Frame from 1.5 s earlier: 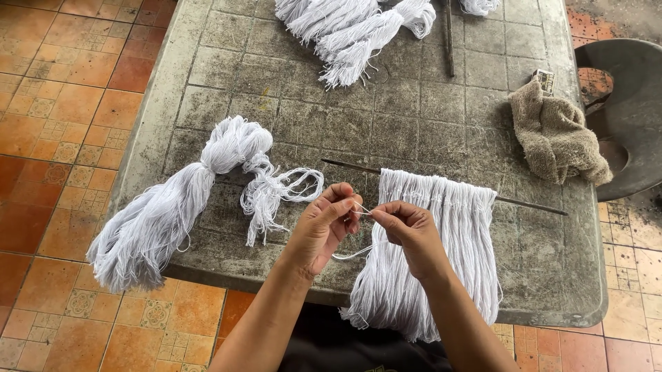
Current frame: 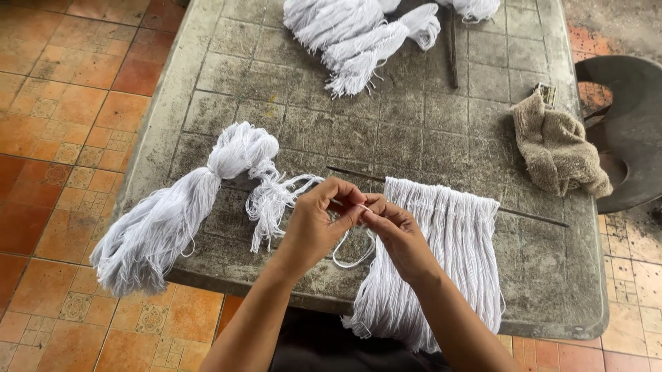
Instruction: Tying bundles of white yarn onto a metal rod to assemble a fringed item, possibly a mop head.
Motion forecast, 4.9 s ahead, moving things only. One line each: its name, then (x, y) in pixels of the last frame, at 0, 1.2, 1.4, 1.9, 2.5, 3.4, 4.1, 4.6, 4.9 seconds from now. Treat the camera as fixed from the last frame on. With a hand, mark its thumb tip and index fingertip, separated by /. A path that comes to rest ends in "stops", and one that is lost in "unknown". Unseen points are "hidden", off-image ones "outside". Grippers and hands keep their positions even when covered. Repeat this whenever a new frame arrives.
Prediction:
small tangled white yarn bundle: (272, 203) (272, 203) (272, 203) (272, 203) (272, 203) (272, 203) (270, 200) (275, 198) (293, 212)
thin white yarn strands: (362, 210) (368, 223) (376, 207) (362, 207) (336, 209) (354, 211) (342, 216) (330, 229) (337, 231)
left hand: (361, 209)/(361, 201) (363, 214)/(360, 217) (351, 217)/(352, 189) (356, 224)/(364, 236) (326, 219)/(319, 193) (353, 222)/(355, 222) (311, 213)/(313, 195) (286, 210)/(288, 195) (301, 231)/(307, 221)
right hand: (364, 215)/(365, 222) (357, 236)/(351, 254) (379, 211)/(352, 226) (363, 178)/(337, 177) (363, 180)/(333, 176) (366, 186)/(329, 182) (374, 185)/(367, 198) (327, 202)/(326, 193) (341, 216)/(344, 213)

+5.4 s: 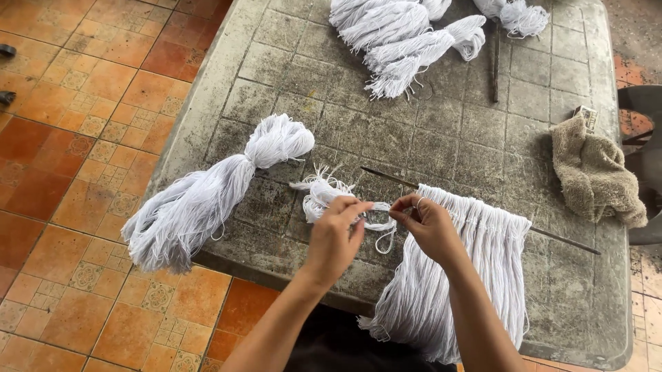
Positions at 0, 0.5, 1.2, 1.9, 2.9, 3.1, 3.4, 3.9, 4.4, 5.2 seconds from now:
small tangled white yarn bundle: (327, 200) (328, 198) (298, 189) (314, 192) stops
thin white yarn strands: (386, 240) (387, 240) (428, 255) (376, 212) (434, 233) (471, 242) (449, 241) (348, 253) (352, 245) (374, 239)
left hand: (360, 222)/(371, 206) (366, 211)/(371, 208) (331, 198)/(344, 175) (372, 210)/(378, 200) (428, 233)/(446, 204) (415, 248)/(435, 225) (349, 238)/(351, 222) (333, 255)/(329, 251) (348, 243)/(341, 247) (372, 236)/(372, 237)
right hand: (393, 219)/(393, 214) (397, 212)/(396, 214) outside (392, 211)/(389, 227) (436, 234)/(430, 224) (512, 220)/(515, 213) (525, 227)/(543, 228) (351, 263)/(354, 252) (357, 251)/(359, 250) (374, 247)/(375, 246)

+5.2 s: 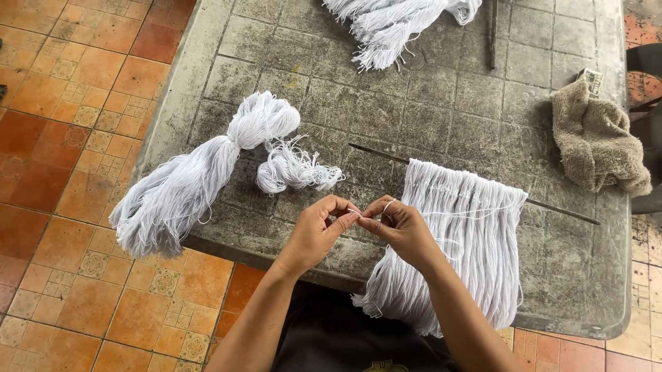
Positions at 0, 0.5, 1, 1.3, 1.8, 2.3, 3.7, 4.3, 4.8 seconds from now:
thin white yarn strands: (360, 216) (366, 208) (398, 184) (388, 202) (386, 193) (390, 202) (428, 204) (420, 198) (402, 208)
left hand: (356, 213)/(357, 213) (371, 212)/(366, 184) (316, 191)/(316, 189) (377, 204)/(382, 202) (379, 214)/(382, 213) (381, 206)/(380, 205) (417, 206)/(416, 206) (419, 202)/(421, 202) (390, 194)/(393, 205)
right hand: (361, 224)/(362, 223) (366, 217)/(366, 212) (489, 177)/(493, 182) (379, 208)/(379, 202) (390, 189)/(388, 187) (392, 200)/(389, 195) (424, 201)/(424, 201) (426, 196)/(416, 205) (417, 202)/(406, 211)

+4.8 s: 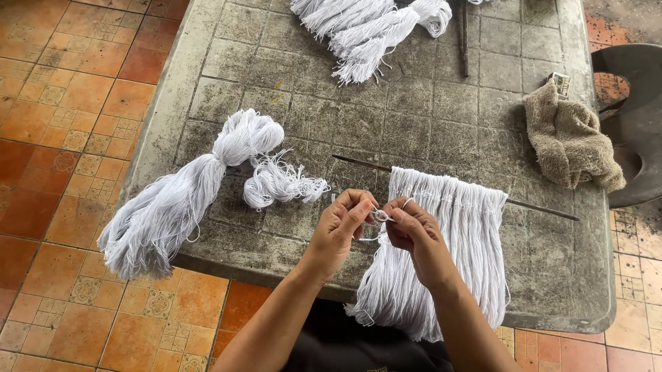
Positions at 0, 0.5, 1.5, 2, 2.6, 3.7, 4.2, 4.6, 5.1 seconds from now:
thin white yarn strands: (380, 216) (381, 215) (398, 205) (386, 211) (357, 209) (330, 216) stops
left hand: (366, 203)/(370, 214) (370, 211)/(368, 219) (395, 216)/(387, 211) (389, 223)/(386, 221) (305, 209)/(304, 196) (303, 202)/(300, 201) (305, 202)/(302, 200) (303, 199)/(301, 199) (301, 196)/(297, 195)
right hand: (394, 210)/(385, 219) (388, 214)/(380, 206) (424, 191)/(385, 169) (421, 187)/(400, 195) (432, 165)/(437, 195) (331, 202)/(336, 201) (332, 203)/(337, 202) (337, 210)/(341, 196) (355, 182)/(337, 195)

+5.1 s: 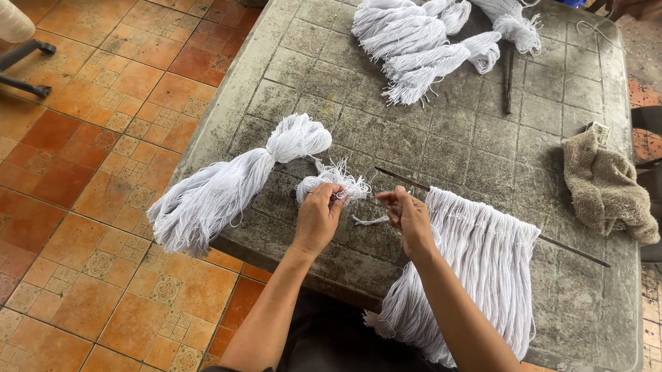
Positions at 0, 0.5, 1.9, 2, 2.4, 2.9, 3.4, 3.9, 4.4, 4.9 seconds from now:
small tangled white yarn bundle: (332, 185) (334, 188) (324, 170) stops
thin white yarn strands: (372, 220) (377, 219) (405, 207) (404, 207) (406, 217) (447, 214) (431, 206) (429, 206) (386, 211) (353, 224)
left hand: (346, 196)/(341, 194) (350, 204)/(347, 201) (405, 194)/(415, 186) (405, 194)/(412, 186) (405, 218)/(411, 213) (363, 198)/(371, 190) (401, 184)/(432, 175) (356, 223)/(365, 213) (331, 234)/(327, 231) (326, 234)/(319, 232)
right hand: (399, 190)/(379, 200) (384, 186)/(388, 184) (406, 207)/(405, 205) (409, 210)/(408, 206) (398, 213)/(396, 213) (579, 250)/(563, 251) (468, 219)/(449, 223) (523, 193)/(511, 190) (467, 198)/(442, 211) (381, 216)/(359, 226)

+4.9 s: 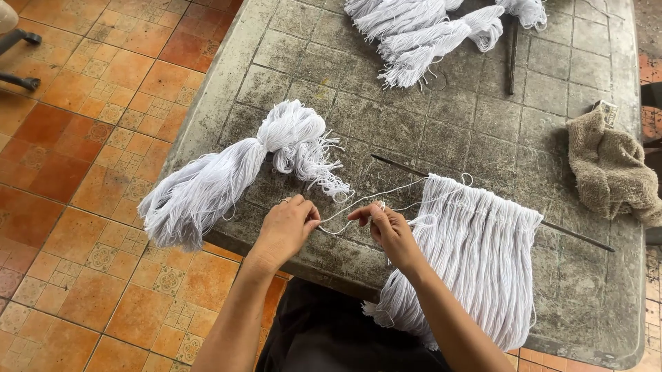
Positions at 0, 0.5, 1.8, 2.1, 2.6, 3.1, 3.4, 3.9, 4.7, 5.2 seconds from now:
thin white yarn strands: (346, 215) (354, 219) (417, 200) (426, 182) (414, 181) (413, 205) (404, 204) (416, 220) (434, 211) (426, 211)
left hand: (320, 226)/(313, 224) (351, 217)/(344, 216) (387, 220)/(398, 222) (316, 194)/(317, 191) (302, 185)/(298, 183) (400, 217)/(400, 219) (396, 209)/(396, 210) (413, 224)/(415, 223) (429, 224)/(424, 220) (423, 216)/(422, 212)
right hand: (375, 207)/(353, 217) (355, 231)/(352, 226) (459, 178)/(460, 178) (533, 176)/(538, 184) (528, 179)/(538, 182) (402, 231)/(398, 216) (406, 205)/(403, 199) (412, 228)/(407, 217) (426, 209)/(431, 206) (426, 213)/(425, 213)

